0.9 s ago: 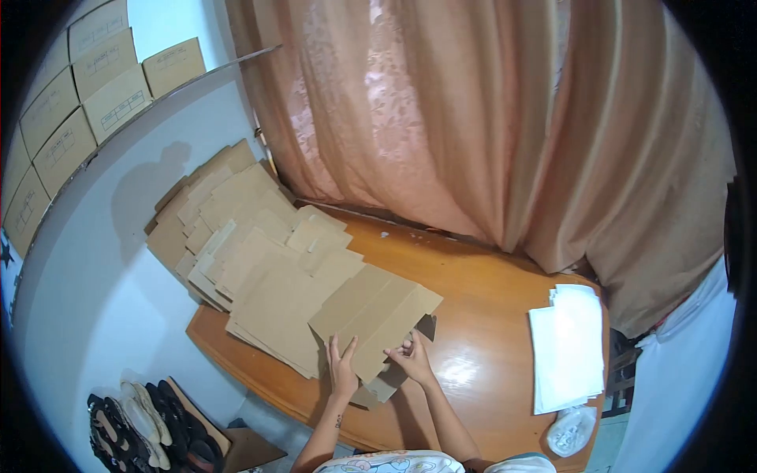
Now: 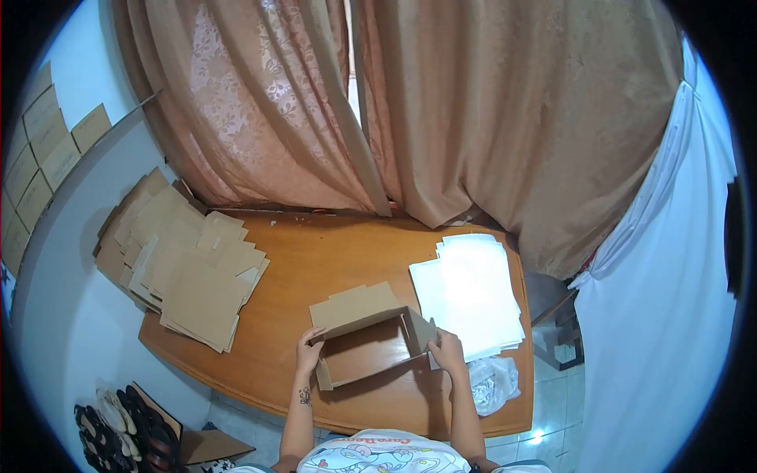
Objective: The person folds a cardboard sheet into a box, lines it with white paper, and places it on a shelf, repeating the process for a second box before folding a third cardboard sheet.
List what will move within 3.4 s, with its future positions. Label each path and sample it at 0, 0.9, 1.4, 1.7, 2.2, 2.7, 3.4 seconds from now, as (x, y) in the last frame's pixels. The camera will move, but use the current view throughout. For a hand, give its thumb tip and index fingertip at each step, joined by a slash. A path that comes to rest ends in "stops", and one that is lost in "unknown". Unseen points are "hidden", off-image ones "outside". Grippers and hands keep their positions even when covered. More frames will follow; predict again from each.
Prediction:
brown cardboard box blank: (368, 336) (352, 345) (345, 343) (351, 346) stops
left hand: (322, 340)/(323, 329) (317, 369)/(295, 356) (296, 361)/(284, 349) (308, 361)/(298, 345) (337, 373)/(311, 346) (335, 379)/(311, 344) (339, 361)/(312, 327)
right hand: (430, 340)/(434, 335) (407, 353)/(412, 326) (379, 342)/(365, 331) (387, 353)/(374, 345) (387, 355)/(375, 345) (386, 357)/(375, 347) (392, 360)/(387, 338)

